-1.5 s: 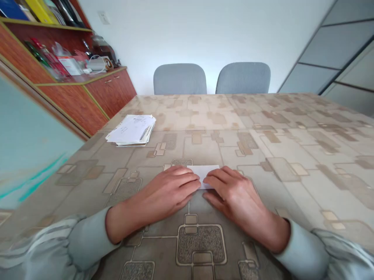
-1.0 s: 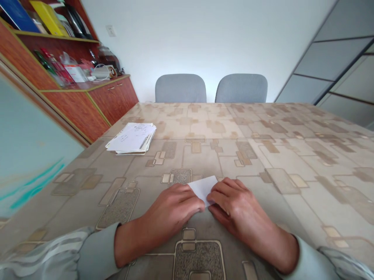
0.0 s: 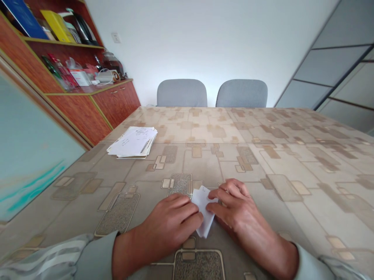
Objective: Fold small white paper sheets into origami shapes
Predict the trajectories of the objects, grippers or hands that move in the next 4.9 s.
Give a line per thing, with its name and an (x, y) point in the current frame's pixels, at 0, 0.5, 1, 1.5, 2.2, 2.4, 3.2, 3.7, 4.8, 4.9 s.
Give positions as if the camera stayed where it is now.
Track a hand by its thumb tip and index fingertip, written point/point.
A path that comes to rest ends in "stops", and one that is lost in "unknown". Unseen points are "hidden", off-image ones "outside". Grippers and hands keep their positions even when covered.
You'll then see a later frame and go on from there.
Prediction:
small white folded paper: (203, 208) (199, 216) (200, 207) (202, 199) (202, 201) (202, 200) (201, 202) (201, 202) (198, 207) (198, 206)
left hand: (199, 220)/(195, 225) (198, 234)/(202, 200) (191, 215)/(198, 211) (195, 201)/(199, 197) (197, 196)/(198, 183) (194, 196)/(199, 187) (197, 197)/(193, 197) (194, 198)/(190, 200) (200, 214)/(194, 220) (199, 215)/(194, 222)
right hand: (205, 212)/(209, 215) (207, 212)/(201, 208) (211, 211)/(206, 213) (211, 210)/(208, 219) (209, 205)/(210, 198) (209, 200)/(211, 194) (207, 204)/(204, 195) (210, 209)/(209, 194) (204, 215)/(203, 213) (203, 214)/(207, 218)

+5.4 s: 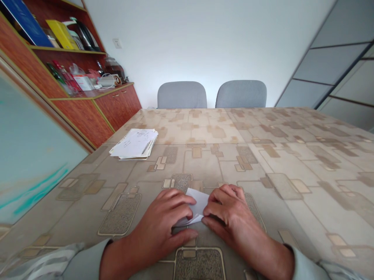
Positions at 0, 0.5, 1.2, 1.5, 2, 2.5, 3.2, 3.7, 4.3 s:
small white folded paper: (196, 206) (195, 208) (197, 204) (202, 201) (196, 202) (198, 203) (198, 202) (201, 203) (205, 205)
left hand: (198, 232)/(190, 225) (188, 221)/(182, 232) (194, 224)/(189, 228) (194, 206)/(198, 206) (191, 243)/(197, 226) (191, 247)/(202, 227) (197, 264)/(205, 226) (197, 269)/(208, 227) outside/(217, 230)
right hand: (202, 216)/(208, 223) (201, 215)/(207, 222) (203, 213)/(204, 215) (204, 214)/(202, 214) (198, 219)/(205, 227) (204, 207)/(209, 209) (204, 205)/(208, 202) (215, 198)/(211, 196) (212, 205)/(211, 196)

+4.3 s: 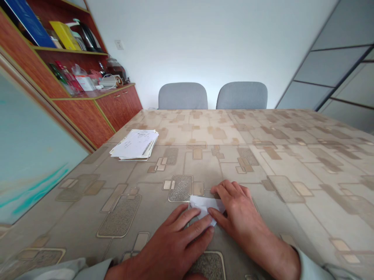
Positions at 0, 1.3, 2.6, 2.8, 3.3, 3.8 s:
small white folded paper: (206, 208) (203, 208) (209, 213) (208, 213) (209, 219) (204, 202)
left hand: outside/(217, 233) outside/(217, 234) (204, 215)/(200, 218) (204, 210)/(202, 201) (204, 207)/(206, 212) (200, 205)/(193, 212)
right hand: (213, 207)/(212, 198) (211, 218)/(218, 217) (224, 204)/(223, 209) (223, 207)/(220, 208) (217, 212)/(216, 211) (210, 207)/(216, 215)

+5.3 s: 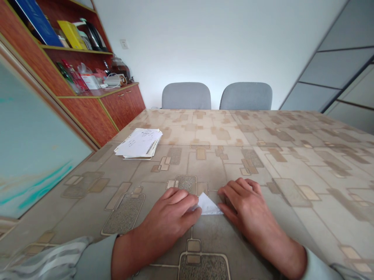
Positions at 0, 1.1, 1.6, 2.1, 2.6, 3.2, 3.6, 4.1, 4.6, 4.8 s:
small white folded paper: (207, 205) (215, 202) (215, 212) (207, 205) (211, 207) (214, 210) (212, 208) (214, 199) (214, 201) (216, 196)
left hand: (196, 215)/(201, 213) (202, 211)/(208, 217) (207, 209)/(208, 218) (193, 186)/(197, 188) (198, 191)/(201, 197) (215, 212)/(209, 206) (210, 211)/(209, 202) (204, 210)/(214, 197) (209, 205)/(216, 183) (214, 202)/(217, 182)
right hand: (220, 205)/(222, 202) (216, 204)/(219, 195) (216, 201)/(217, 212) (223, 196)/(234, 215) (215, 202)/(219, 215) (213, 204)/(214, 211) (212, 203)/(213, 209) (219, 208)/(215, 198) (219, 204)/(217, 195) (220, 205)/(217, 195)

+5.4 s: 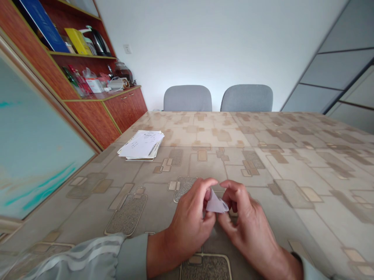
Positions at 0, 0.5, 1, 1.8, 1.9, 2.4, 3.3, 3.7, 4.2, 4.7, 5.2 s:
small white folded paper: (216, 204) (216, 206) (216, 203) (217, 207) (217, 204) (219, 207) (210, 206) (211, 208) (211, 213) stops
left hand: (204, 208)/(218, 185) (214, 203)/(217, 180) (213, 198)/(215, 184) (216, 201)/(215, 179) (213, 190)/(212, 185) (217, 197)/(213, 200) (206, 205)/(210, 207) (204, 214)/(207, 218) (203, 217)/(203, 223) (205, 220)/(202, 223) (205, 207)/(205, 207)
right hand: (225, 208)/(220, 190) (226, 209)/(219, 196) (226, 205)/(217, 202) (222, 192)/(226, 200) (225, 189)/(228, 197) (220, 193)/(224, 202) (213, 218)/(213, 214) (216, 219)/(213, 220) (216, 211)/(223, 228) (221, 213)/(226, 227) (219, 208)/(215, 206)

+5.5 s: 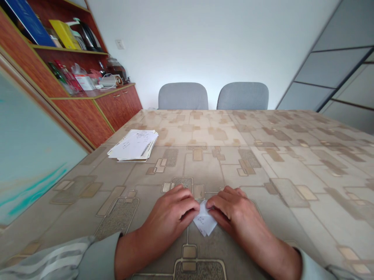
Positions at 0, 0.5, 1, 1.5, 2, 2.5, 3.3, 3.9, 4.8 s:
small white folded paper: (205, 219) (204, 218) (201, 213) (201, 208) (204, 203) (204, 222) (203, 215) (202, 212) (204, 210)
left hand: (200, 208)/(198, 215) (199, 218)/(185, 215) unknown
right hand: (210, 209)/(210, 215) (210, 212)/(203, 205) (214, 211)/(211, 212) (208, 217)/(208, 205) (210, 207)/(214, 205) (206, 218)/(217, 228) (211, 214)/(207, 209) (207, 217)/(211, 226) (212, 209)/(212, 220)

